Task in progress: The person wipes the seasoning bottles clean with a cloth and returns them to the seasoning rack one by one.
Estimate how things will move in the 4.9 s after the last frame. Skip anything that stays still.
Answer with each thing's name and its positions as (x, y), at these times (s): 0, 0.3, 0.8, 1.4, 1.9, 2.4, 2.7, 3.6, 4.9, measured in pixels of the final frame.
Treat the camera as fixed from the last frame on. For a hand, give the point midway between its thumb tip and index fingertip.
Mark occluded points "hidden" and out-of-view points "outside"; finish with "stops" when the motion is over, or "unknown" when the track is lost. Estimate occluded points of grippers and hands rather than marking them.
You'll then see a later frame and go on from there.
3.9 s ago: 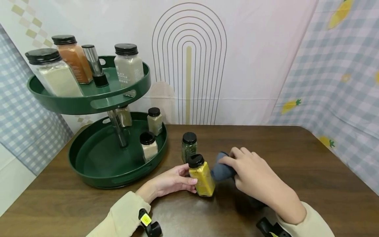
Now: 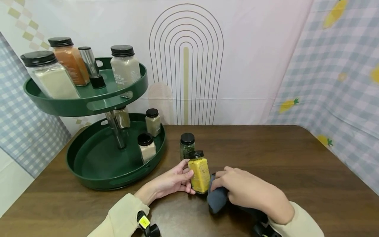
blue-gray cleaning cloth: (220, 197) (223, 172) (211, 190) (223, 182) (214, 189) (222, 198) (218, 172) (223, 196) (217, 190)
left hand: (197, 165) (197, 166) (198, 166) (199, 170) (199, 169) (200, 169) (200, 172) stops
right hand: (221, 190) (218, 163) (209, 185) (224, 176) (216, 182) (223, 192) (218, 168) (225, 190) (218, 185)

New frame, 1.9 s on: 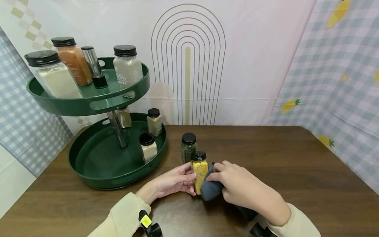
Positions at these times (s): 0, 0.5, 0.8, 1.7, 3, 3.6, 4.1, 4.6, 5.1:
blue-gray cleaning cloth: (216, 189) (223, 198) (219, 172) (224, 196) (218, 190) (223, 179) (219, 183) (217, 191) (223, 191)
left hand: (201, 169) (201, 169) (202, 172) (201, 171) (202, 172) (202, 174) (199, 177) stops
right hand: (218, 182) (224, 192) (220, 168) (226, 190) (219, 185) (224, 174) (215, 168) (219, 184) (224, 183)

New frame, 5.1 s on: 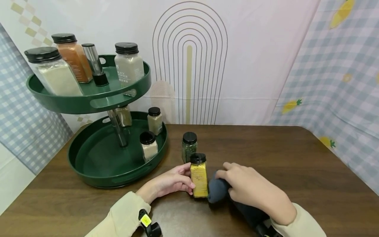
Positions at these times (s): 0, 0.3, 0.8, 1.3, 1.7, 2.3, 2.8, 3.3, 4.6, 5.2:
yellow spice jar with black lid: (199, 176) (199, 178) (197, 178) (196, 176) (196, 176) (198, 180) (199, 177) (204, 179) (192, 167) (187, 159)
blue-gray cleaning cloth: (223, 191) (231, 187) (224, 193) (232, 204) (234, 206) (218, 177) (221, 182) (226, 176) (208, 168) (205, 168)
left hand: (199, 176) (197, 178) (199, 177) (200, 174) (199, 177) (197, 172) (198, 174) (202, 177) (195, 163) (193, 159)
right hand: (225, 183) (225, 168) (215, 175) (223, 186) (226, 186) (215, 164) (223, 177) (229, 169) (207, 161) (208, 168)

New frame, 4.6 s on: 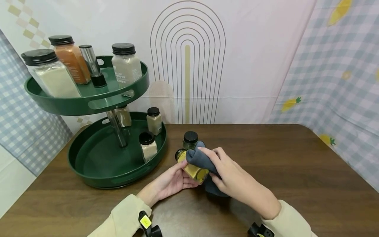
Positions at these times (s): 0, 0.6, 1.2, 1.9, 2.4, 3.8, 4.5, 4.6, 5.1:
yellow spice jar with black lid: (191, 167) (186, 159) (188, 159) (188, 159) (191, 161) (188, 160) (189, 160) stops
blue-gray cleaning cloth: (207, 167) (205, 167) (218, 161) (213, 166) (228, 154) (214, 168) (218, 167) (222, 161) (219, 161)
right hand: (206, 161) (207, 167) (218, 157) (213, 164) (227, 152) (214, 163) (222, 164) (225, 160) (221, 158)

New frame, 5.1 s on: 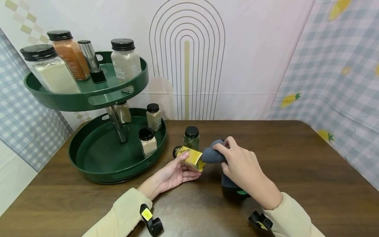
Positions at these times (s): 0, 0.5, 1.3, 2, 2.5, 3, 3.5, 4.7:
blue-gray cleaning cloth: (218, 157) (219, 165) (211, 166) (217, 155) (210, 164) (218, 167) (208, 166) (216, 160)
right hand: (220, 154) (223, 160) (214, 164) (219, 154) (213, 161) (221, 162) (211, 164) (220, 160)

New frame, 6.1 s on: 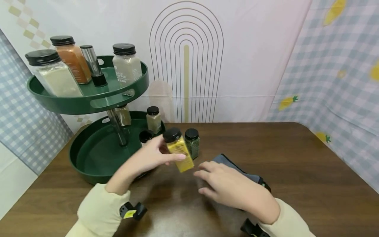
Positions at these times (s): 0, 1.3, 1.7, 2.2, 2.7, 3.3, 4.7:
yellow spice jar with black lid: (179, 151) (127, 150) (130, 152) (140, 147) (146, 144) (150, 140) (149, 143)
blue-gray cleaning cloth: (240, 171) (240, 171) (240, 171) (240, 171) (240, 171) (240, 171) (219, 171)
left hand: (183, 150) (131, 151) (135, 153) (144, 150) (148, 149) (148, 136) (197, 144)
right hand: (198, 182) (154, 166) (146, 174) (154, 166) (158, 163) (177, 162) (221, 174)

